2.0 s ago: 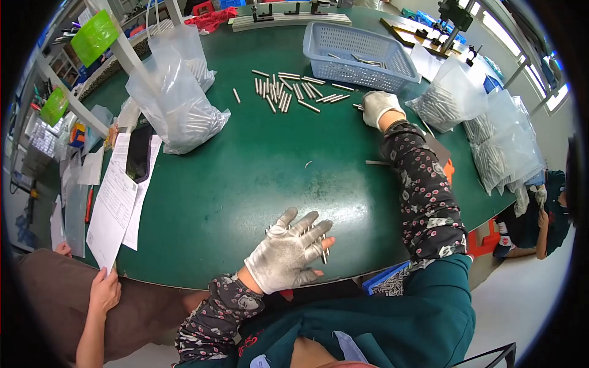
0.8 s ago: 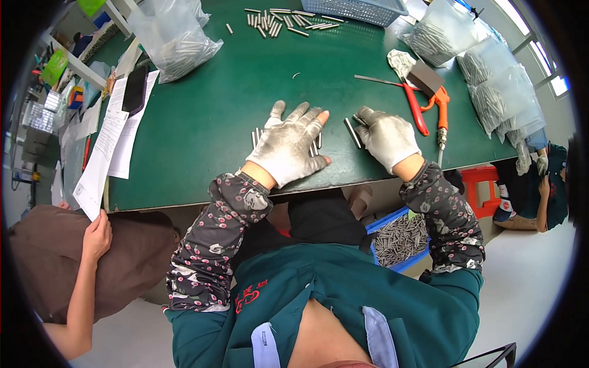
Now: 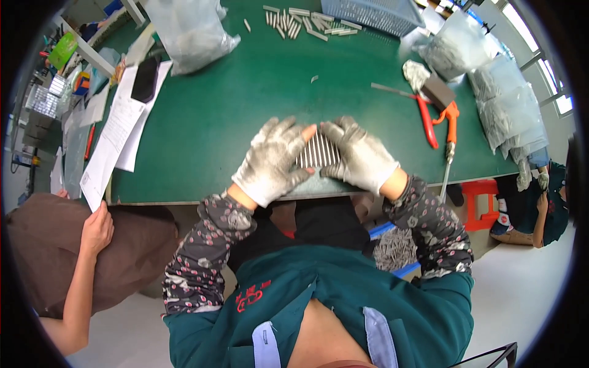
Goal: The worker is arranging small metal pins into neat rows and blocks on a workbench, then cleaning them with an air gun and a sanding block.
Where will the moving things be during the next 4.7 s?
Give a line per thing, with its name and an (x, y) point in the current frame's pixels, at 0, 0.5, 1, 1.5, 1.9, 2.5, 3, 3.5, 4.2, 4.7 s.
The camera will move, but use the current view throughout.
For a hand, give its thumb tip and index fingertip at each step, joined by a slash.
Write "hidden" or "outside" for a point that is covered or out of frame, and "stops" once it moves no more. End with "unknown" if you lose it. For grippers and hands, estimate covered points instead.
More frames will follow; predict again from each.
row of metal pins: (315, 151) (307, 153) (302, 150) (317, 149) stops
small bunch of metal pins: (341, 31) (341, 31) (335, 43) (326, 96) (338, 99) (332, 100) (330, 99) (324, 99) (332, 106) (353, 148)
left hand: (307, 173)/(316, 127) (327, 202)/(345, 160) (327, 212)/(347, 166) (322, 185)/(341, 141) (325, 110)/(316, 97) (309, 105)/(309, 102) (314, 107)/(317, 88) (310, 102)/(315, 95) (281, 104)/(287, 85) (305, 183)/(298, 129)
right hand: (324, 172)/(324, 133) (355, 66)/(354, 49) (345, 51)/(338, 41) (336, 105)/(326, 91) (350, 98)/(343, 88) (348, 112)/(348, 107) (353, 104)/(354, 101) (349, 103)/(332, 94) (340, 107)/(345, 102) (356, 157)/(363, 128)

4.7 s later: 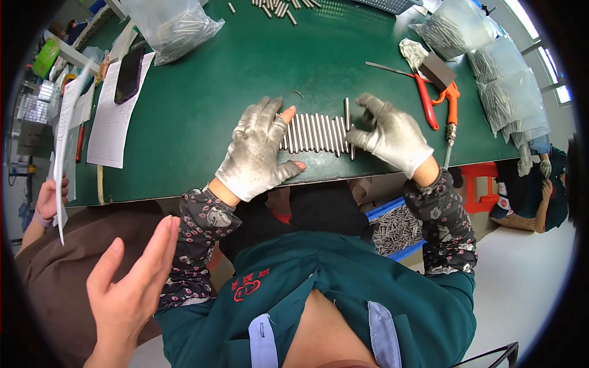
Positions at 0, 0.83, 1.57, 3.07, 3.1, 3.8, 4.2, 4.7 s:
row of metal pins: (308, 133) (323, 134) (318, 133) (297, 149) stops
small bunch of metal pins: (350, 127) (360, 138) hidden hidden hidden hidden hidden hidden
handful of metal pins: hidden hidden (281, 5) (308, 31) (314, 35) (357, 120) stops
left hand: (299, 164)/(291, 108) (321, 160)/(310, 104) (310, 154)/(303, 110) (270, 141)/(247, 93) (268, 140)/(246, 93) (307, 137)/(311, 80) (338, 134)/(341, 88) (328, 132)/(343, 88)
right hand: (353, 136)/(360, 106) (350, 159)/(361, 106) (337, 160)/(339, 113) (311, 68)/(310, 48) (319, 77)/(317, 55) (381, 156)/(387, 124) (376, 142)/(378, 129) (377, 131)/(361, 124)

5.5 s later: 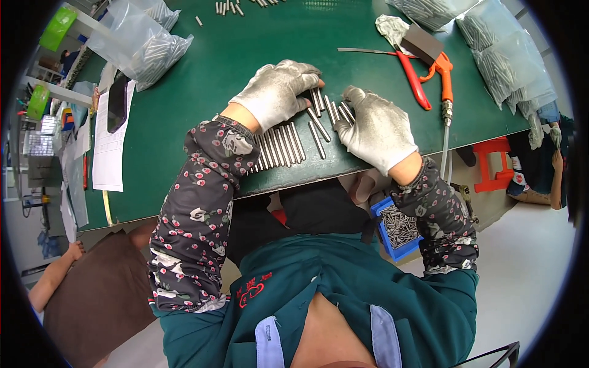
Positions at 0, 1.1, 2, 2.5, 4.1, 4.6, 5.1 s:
row of metal pins: (274, 147) (274, 147) (274, 147) (260, 142) (264, 151) (280, 145) (297, 142)
handful of metal pins: (329, 111) (323, 110) (347, 125) (349, 122) hidden hidden hidden
left hand: (305, 106)/(320, 84) (304, 101)/(310, 90) (363, 102)/(356, 97) (340, 162)/(335, 97) outside (257, 187)/(242, 128) (279, 173)/(276, 126)
right hand: (342, 118)/(351, 103) (334, 116)/(334, 108) (348, 80)/(356, 69) (366, 107)/(367, 106) unknown

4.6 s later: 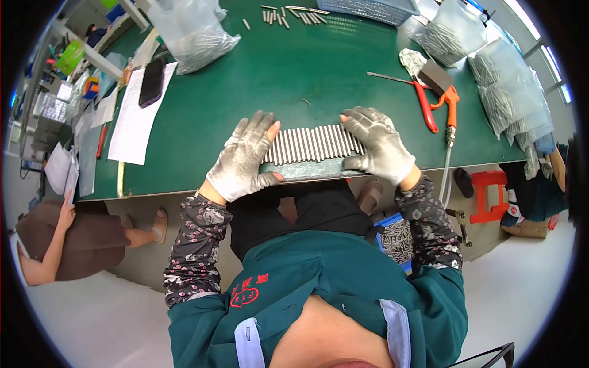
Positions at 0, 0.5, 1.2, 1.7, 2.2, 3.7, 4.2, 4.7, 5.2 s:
row of metal pins: (311, 144) (326, 144) (334, 140) (339, 147) (333, 139) stops
handful of metal pins: (274, 17) (274, 17) (274, 17) (274, 17) (269, 22) (253, 148) (254, 149) (248, 146) (238, 141)
left hand: (282, 180)/(279, 124) (305, 170)/(309, 128) (322, 166)/(320, 106) (297, 136)/(299, 86) (286, 39)/(261, 15) (274, 171)/(246, 126) (278, 171)/(248, 127) (260, 168)/(245, 136) (243, 150)/(239, 133)
right hand: (343, 166)/(344, 118) (349, 167)/(344, 127) (356, 168)/(356, 125) (376, 166)/(385, 124) (380, 162)/(396, 117) (278, 120)/(273, 121) (283, 143)/(285, 138) (272, 139)/(272, 128) (268, 149)/(266, 145)

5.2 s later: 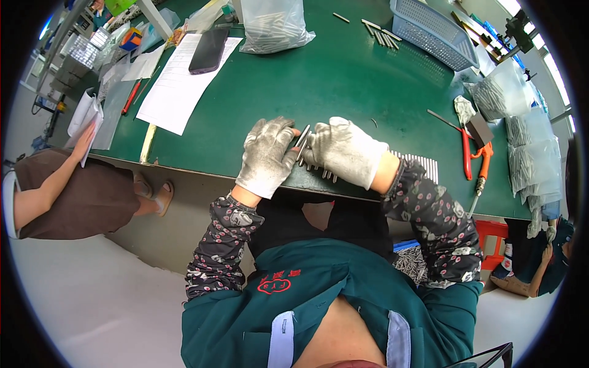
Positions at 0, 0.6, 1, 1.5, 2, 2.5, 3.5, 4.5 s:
row of metal pins: (398, 164) (398, 164) (398, 164) (364, 167) (371, 158) (370, 165) stops
handful of metal pins: (304, 143) (294, 142) (301, 144) (314, 151) hidden hidden hidden hidden
small bunch of metal pins: (385, 40) (385, 40) (385, 40) (385, 40) (385, 40) (385, 40) (322, 110) (290, 156)
left hand: (294, 151)/(296, 133) (293, 140)/(287, 133) (278, 133)/(281, 127) (310, 156)/(321, 120) (337, 185)/(343, 144) (317, 160)/(301, 117) (315, 147)/(296, 105) (283, 156)/(271, 148)
right hand: (321, 157)/(320, 153) (313, 145)/(314, 139) (315, 145)/(318, 150) (341, 143)/(327, 132) (359, 173)/(366, 133) (382, 75)/(391, 64) (330, 113)/(320, 105) (321, 191)/(311, 171)

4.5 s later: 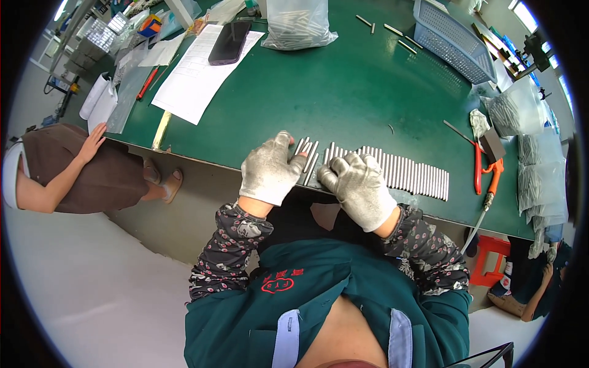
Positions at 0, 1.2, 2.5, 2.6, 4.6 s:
row of metal pins: (387, 171) (387, 171) (386, 168) (391, 170) (374, 174)
left hand: (298, 154)/(287, 145) (297, 145)/(286, 143) (319, 188)/(334, 143) (326, 194)/(343, 149) (331, 136)/(312, 98)
right hand: (333, 192)/(324, 172) (338, 215)/(337, 191) (346, 218)/(352, 185) (366, 213)/(379, 178) (410, 51)/(415, 50)

